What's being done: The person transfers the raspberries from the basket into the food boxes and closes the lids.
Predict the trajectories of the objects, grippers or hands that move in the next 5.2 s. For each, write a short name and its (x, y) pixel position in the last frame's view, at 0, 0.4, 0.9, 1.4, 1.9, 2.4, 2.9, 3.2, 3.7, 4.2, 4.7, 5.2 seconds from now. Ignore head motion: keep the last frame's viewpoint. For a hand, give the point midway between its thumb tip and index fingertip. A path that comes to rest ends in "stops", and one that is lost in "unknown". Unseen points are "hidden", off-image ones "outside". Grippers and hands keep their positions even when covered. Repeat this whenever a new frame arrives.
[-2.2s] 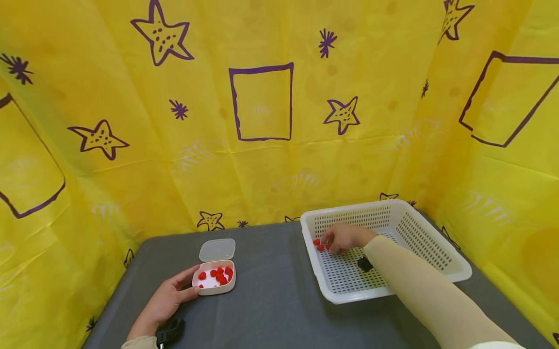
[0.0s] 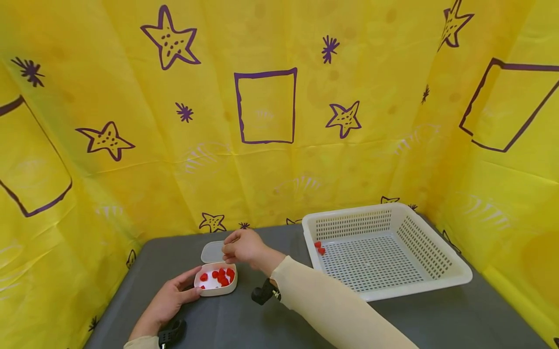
red raspberry: (322, 251) (322, 251) (322, 251) (322, 251) (322, 251) (325, 252) (324, 252) (318, 238) (308, 213) (240, 233) (221, 253) hidden
right hand: (217, 249) (215, 250) (229, 234) (303, 211) (317, 249) (324, 251) (324, 257) (327, 255) (304, 217) (235, 238) (217, 243) (241, 221)

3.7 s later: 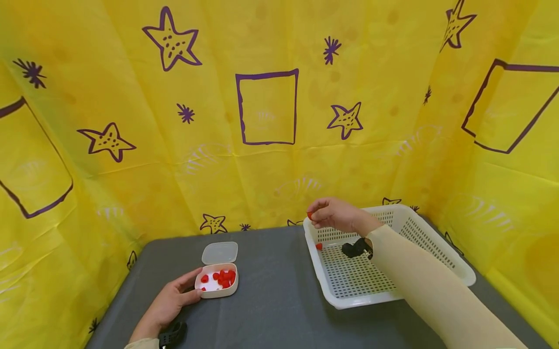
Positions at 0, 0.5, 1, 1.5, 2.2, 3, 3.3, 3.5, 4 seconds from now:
red raspberry: (309, 214) (241, 234) (221, 255) hidden hidden hidden hidden hidden hidden
red raspberry: (319, 246) (319, 246) (319, 246) (319, 246) (319, 246) (320, 250) (321, 239) (321, 231) (323, 207)
right hand: (306, 218) (236, 239) (218, 245) (243, 223) (325, 236) (318, 256) (320, 258) (322, 256) (319, 209)

